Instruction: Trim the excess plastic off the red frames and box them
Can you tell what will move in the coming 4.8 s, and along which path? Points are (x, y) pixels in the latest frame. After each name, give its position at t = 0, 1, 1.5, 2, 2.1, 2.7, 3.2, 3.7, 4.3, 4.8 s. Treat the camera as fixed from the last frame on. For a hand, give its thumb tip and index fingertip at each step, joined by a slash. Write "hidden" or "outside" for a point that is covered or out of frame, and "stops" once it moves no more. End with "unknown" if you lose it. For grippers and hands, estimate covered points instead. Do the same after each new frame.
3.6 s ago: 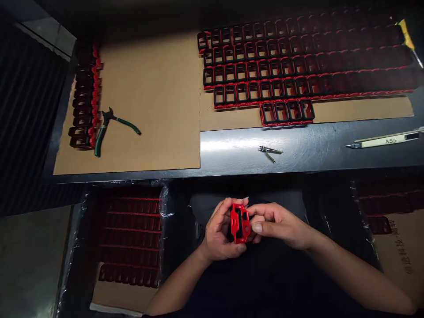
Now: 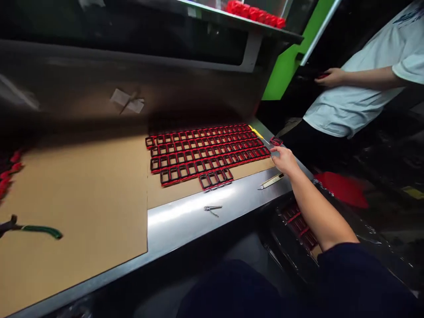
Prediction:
red and black plastic frame: hidden (207, 242) (193, 301) (187, 299) (188, 300) (187, 305) (192, 308) (183, 300) (190, 312) (190, 315)
red and black plastic frame: hidden (216, 237) (206, 289) (207, 291) (206, 291) (206, 295) (208, 288) (202, 285) (204, 289) (205, 294)
right hand: (272, 157)/(270, 152) (225, 242)/(216, 226) outside/(192, 264) outside/(193, 268) outside/(195, 264) (217, 272)/(215, 278) (210, 281)/(213, 302) (211, 304)/(207, 305) (208, 309)/(206, 315) (217, 288)/(209, 281)

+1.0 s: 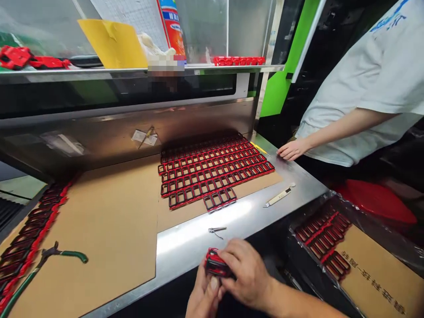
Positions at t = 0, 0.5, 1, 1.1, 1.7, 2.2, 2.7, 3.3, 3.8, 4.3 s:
red and black plastic frame: (211, 268) outside outside outside outside outside outside outside outside outside
red and black plastic frame: (219, 262) outside outside outside outside outside (207, 316) outside stops
left hand: (210, 271)/(214, 254) (196, 313)/(204, 298) outside outside outside outside outside/(199, 304) outside/(198, 297) outside/(197, 301) outside/(186, 300)
right hand: (229, 267)/(219, 250) outside/(195, 292) outside/(196, 296) outside/(198, 291) (220, 302)/(220, 309) (213, 312)/outside outside outside outside/(213, 313) outside

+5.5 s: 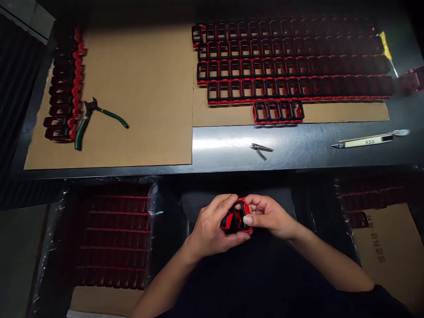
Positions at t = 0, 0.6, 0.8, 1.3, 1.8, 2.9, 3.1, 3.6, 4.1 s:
red and black plastic frame: (228, 222) (222, 226) (226, 226) (226, 226) (225, 225) (218, 227) (220, 227) (225, 228) (227, 227)
metal nail clipper: (260, 149) (271, 161) (263, 217) (260, 222) (259, 223) (260, 153) stops
left hand: (250, 233)/(240, 195) (248, 242)/(234, 195) (250, 249)/(237, 196) (250, 249)/(236, 196) (250, 249)/(237, 196) (244, 236)/(229, 200) (251, 243)/(233, 200) (252, 243)/(239, 199) (253, 248)/(241, 200)
right hand: (243, 220)/(238, 212) (269, 168)/(271, 159) (267, 217)/(263, 209) (255, 236)/(254, 235) (254, 237)/(252, 235) (262, 161)/(264, 159) (253, 200)/(251, 202) (248, 221)/(238, 223) (243, 235)/(240, 226)

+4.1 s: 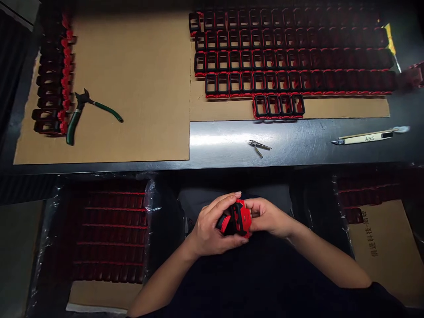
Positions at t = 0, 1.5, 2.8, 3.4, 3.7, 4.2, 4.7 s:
red and black plastic frame: (225, 223) (224, 223) (235, 224) (231, 218) (231, 217) (231, 210) (228, 208)
red and black plastic frame: (242, 217) (242, 218) (244, 208) (246, 210) (246, 209) (242, 207) (247, 203)
left hand: (250, 244)/(239, 197) (249, 243)/(240, 199) (249, 226)/(235, 193) (258, 238)/(224, 181) (252, 226)/(233, 182) (253, 222)/(245, 186) (244, 217)/(241, 191)
right hand: (240, 231)/(238, 222) (253, 195)/(250, 210) (244, 212)/(234, 202) (256, 208)/(240, 211) (254, 213)/(246, 209) (251, 223)/(242, 195) (249, 215)/(252, 188)

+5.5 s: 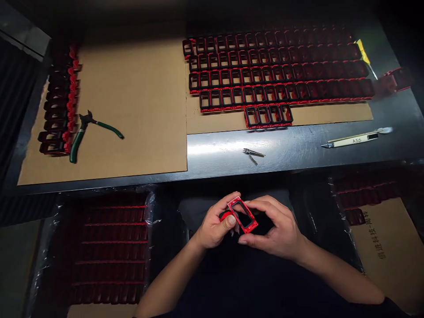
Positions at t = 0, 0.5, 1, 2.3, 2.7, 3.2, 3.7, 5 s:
red and black plastic frame: (226, 217) (226, 215) (233, 215) (256, 204) (234, 208) (238, 208) (238, 210) (236, 213)
red and black plastic frame: (242, 215) (243, 215) (248, 218) (366, 217) stops
left hand: (236, 220)/(240, 194) (237, 219)/(240, 198) (243, 224)/(247, 198) (260, 197)/(260, 189) (227, 195)/(237, 188) (224, 201)/(235, 188) (248, 234)/(233, 194) (241, 226)/(235, 194)
right hand: (238, 240)/(243, 205) (240, 245)/(243, 206) (261, 214)/(257, 221) (335, 203)/(330, 203) (232, 229)/(234, 208) (240, 214)/(234, 220) (238, 224)/(230, 219) (243, 219)/(233, 221)

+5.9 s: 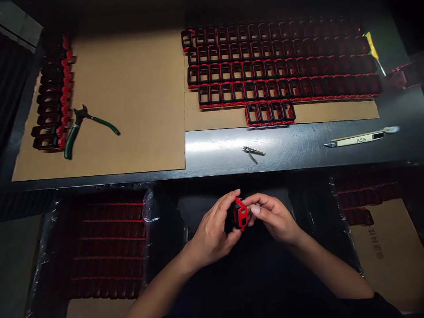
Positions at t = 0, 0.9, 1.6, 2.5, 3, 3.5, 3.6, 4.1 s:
red and black plastic frame: (240, 215) (246, 220) (233, 208) (240, 219) (239, 222) stops
metal nail clipper: (252, 153) (252, 153) (252, 153) (256, 227) (258, 226) (259, 228) (259, 229) (256, 235)
left hand: (235, 225)/(237, 192) (242, 236)/(235, 193) (244, 228)/(227, 187) (246, 239)/(239, 196) (246, 240)/(238, 198) (249, 243)/(241, 200) (249, 246)/(240, 201) (249, 251)/(239, 202)
right hand: (251, 208)/(241, 205) (255, 203)/(249, 210) (241, 225)/(235, 224) (260, 232)/(253, 225) (255, 235)/(251, 238) (255, 238)/(250, 240) (255, 241)/(250, 241) (257, 246)/(251, 245)

